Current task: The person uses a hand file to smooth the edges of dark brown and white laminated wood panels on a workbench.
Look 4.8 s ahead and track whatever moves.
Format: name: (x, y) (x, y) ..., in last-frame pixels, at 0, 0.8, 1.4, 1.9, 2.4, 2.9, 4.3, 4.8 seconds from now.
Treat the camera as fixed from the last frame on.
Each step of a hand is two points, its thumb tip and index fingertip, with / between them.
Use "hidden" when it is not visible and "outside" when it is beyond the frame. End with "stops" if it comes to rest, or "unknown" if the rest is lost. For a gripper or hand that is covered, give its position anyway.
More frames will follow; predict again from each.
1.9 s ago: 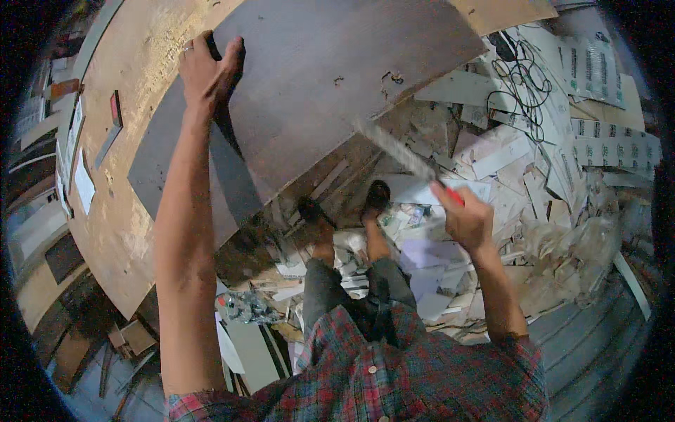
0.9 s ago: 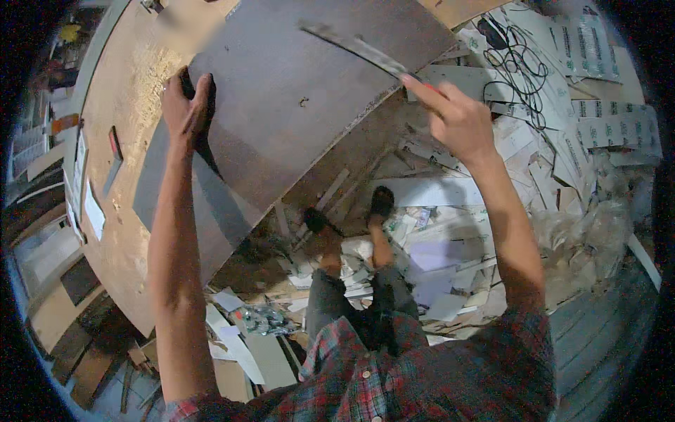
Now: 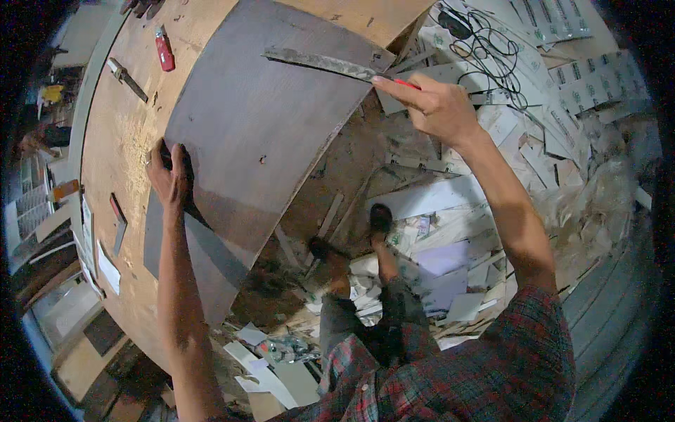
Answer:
hand file with red handle: (346, 70) (352, 52) (374, 124) (301, 155) (330, 245) (319, 245) (232, 295) (236, 300)
laminated wood panel, dark brown on one side and white on the other: (253, 160) (238, 159) (241, 159) (248, 170) (231, 216) (223, 219) (212, 244) (218, 239)
left hand: (175, 143)/(161, 137) (174, 147)/(159, 142) (173, 151)/(158, 145) (188, 134)/(165, 124) (170, 180)/(157, 160) (168, 182)/(158, 169) (154, 231)/(139, 213) (154, 228)/(147, 217)
right hand: (418, 100)/(383, 82) (416, 85)/(381, 66) (430, 158)/(409, 141) (360, 207)/(332, 190) (345, 295)/(345, 275) (328, 293)/(330, 274) (262, 329)/(252, 319) (265, 330)/(257, 319)

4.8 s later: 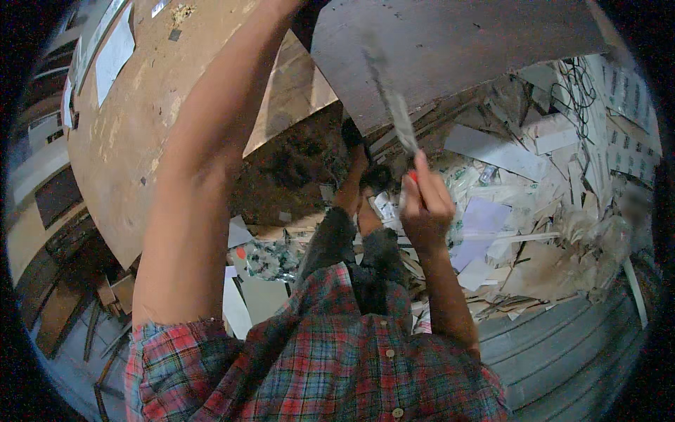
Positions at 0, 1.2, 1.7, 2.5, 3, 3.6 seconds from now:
hand file with red handle: (398, 112) (413, 135) (427, 157) (430, 145) (459, 134) (462, 64)
laminated wood panel, dark brown on one side and white on the other: (443, 26) (438, 31) (442, 30) (437, 30) (434, 32) (416, 26)
right hand: (415, 177)/(423, 152) (406, 193)/(418, 171) (446, 214)/(452, 190) (455, 196)/(456, 174) (472, 185)/(476, 161) (486, 128)/(488, 101)

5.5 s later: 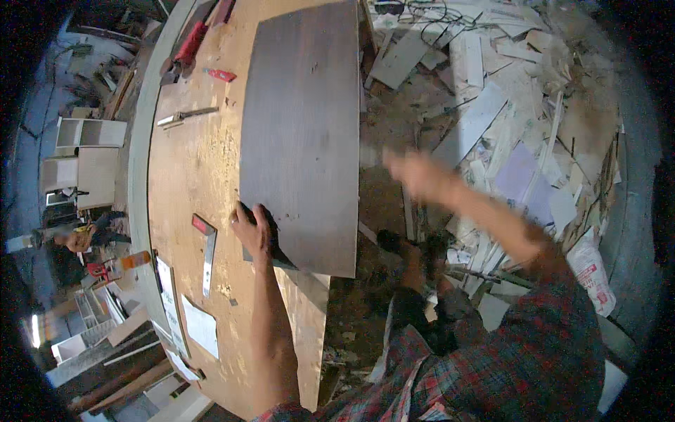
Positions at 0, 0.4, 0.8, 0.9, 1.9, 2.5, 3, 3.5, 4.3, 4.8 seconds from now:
hand file with red handle: (376, 157) (478, 220) (561, 250) (553, 235) (476, 138) (477, 116) (466, 114) (452, 10) outside outside
laminated wood panel, dark brown on one side and white on the other: (302, 153) (320, 131) (310, 128) (316, 127) (315, 119) (315, 113) (267, 74) (225, 74) (219, 76) (240, 128)
left hand: (262, 200)/(242, 197) (387, 203)/(374, 179) (411, 217)/(403, 178) (369, 208)/(357, 174) (369, 181)/(348, 157) (376, 171)/(357, 135) (311, 188)/(279, 123) (198, 178)/(183, 173) (196, 263)/(172, 294) (224, 301)/(224, 298)
right hand: (411, 177)/(393, 155) (493, 256)/(494, 240) (554, 259)/(559, 254) (539, 243)/(542, 237) (482, 143)/(482, 140) (484, 127)/(482, 126) (465, 118)/(467, 115) (449, 12)/(449, 13) outside (272, 2)/(267, 10)

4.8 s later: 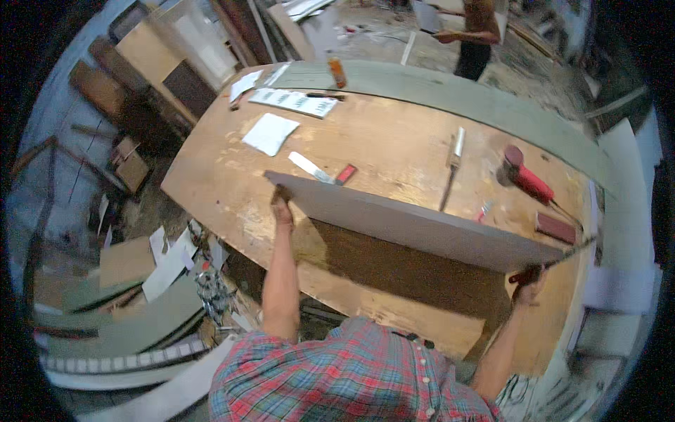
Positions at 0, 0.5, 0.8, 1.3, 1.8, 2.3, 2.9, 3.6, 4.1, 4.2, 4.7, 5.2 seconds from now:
hand file with red handle: (557, 260) (548, 307) (538, 337) (533, 352) (535, 340) (464, 380) (344, 352) (354, 352) (390, 335) (407, 335) (402, 338) (369, 326)
laminated wood panel, dark brown on one side and white on the other: (411, 226) (424, 271) (435, 297) (438, 313) (431, 308) (427, 307) (414, 308) (407, 303) (406, 301) (407, 297) (419, 297) (398, 304)
left hand: (279, 185)/(283, 179) (321, 195)/(316, 204) (348, 214)/(337, 220) (351, 242)/(341, 239) (343, 253)/(335, 245) (328, 288)/(330, 275) (378, 253)/(386, 232) (388, 246)/(385, 221) (398, 251)/(396, 223) (408, 259)/(406, 231) (419, 259)/(416, 226) (397, 246)/(399, 225)
right hand: (539, 268)/(537, 258) (546, 303)/(540, 303) (536, 333)/(530, 334) (526, 344)/(521, 345) (530, 344)/(527, 343) (441, 392)/(453, 388) (324, 371)/(333, 365) (346, 381)/(349, 367) (370, 372)/(375, 359) (384, 365)/(392, 354) (375, 368)/(388, 362) (342, 353)/(356, 351)

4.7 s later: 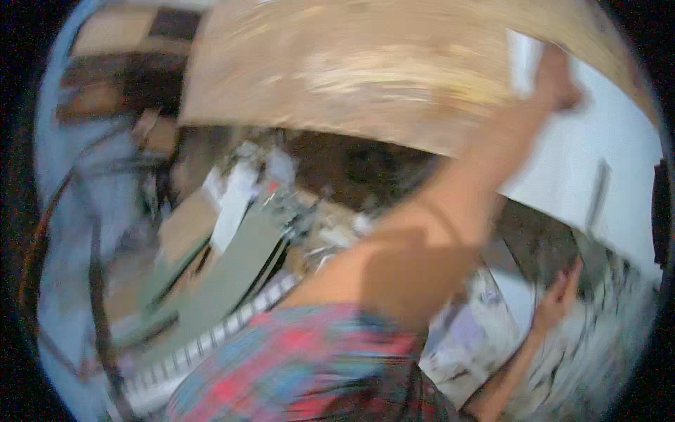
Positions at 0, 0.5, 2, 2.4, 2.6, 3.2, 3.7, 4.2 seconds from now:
hand file with red handle: (589, 227) (552, 214) (559, 224) (545, 247) (539, 187) (519, 204) (517, 187) (507, 213)
laminated wood panel, dark brown on one side and white on the other: (596, 158) (579, 172) (565, 160) (566, 168) (569, 168) stops
left hand: (586, 99)/(564, 50) (566, 74)/(551, 44) (567, 67)/(545, 47) (569, 70)/(550, 50) stops
right hand: (560, 282)/(575, 268) (526, 272)/(540, 261) (529, 265)/(543, 256) (508, 272)/(522, 265) (507, 231)/(524, 224) (481, 243)/(500, 237) (477, 232)/(498, 226) (460, 238)/(483, 235)

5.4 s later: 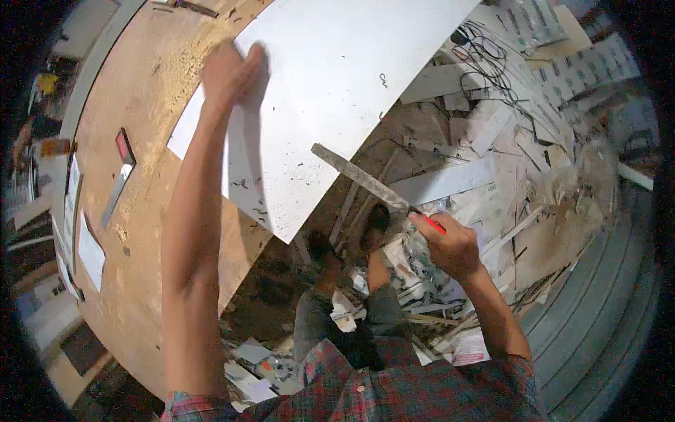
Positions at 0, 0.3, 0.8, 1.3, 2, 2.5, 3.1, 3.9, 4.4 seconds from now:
hand file with red handle: (380, 190) (367, 108) (366, 105) (406, 138) (389, 66) (423, 92) (442, 114) (448, 81) (455, 82)
laminated wood panel, dark brown on one side and white on the other: (322, 79) (328, 83) (326, 85) (327, 89) (323, 86) (323, 88) (342, 66) (357, 52) (358, 44)
left hand: (259, 48)/(233, 51) (272, 23)/(249, 26) (259, 31)/(243, 29) (253, 32)/(242, 27) (251, 34)/(238, 30) (246, 39)/(236, 34) outside outside outside
right hand: (428, 229)/(413, 212) (430, 157)/(404, 136) (434, 151)/(408, 131) (459, 164)/(440, 144) (451, 109)/(427, 89) (476, 124)/(455, 103) (489, 143)/(474, 124) (491, 108)/(477, 90) (496, 98)/(483, 80)

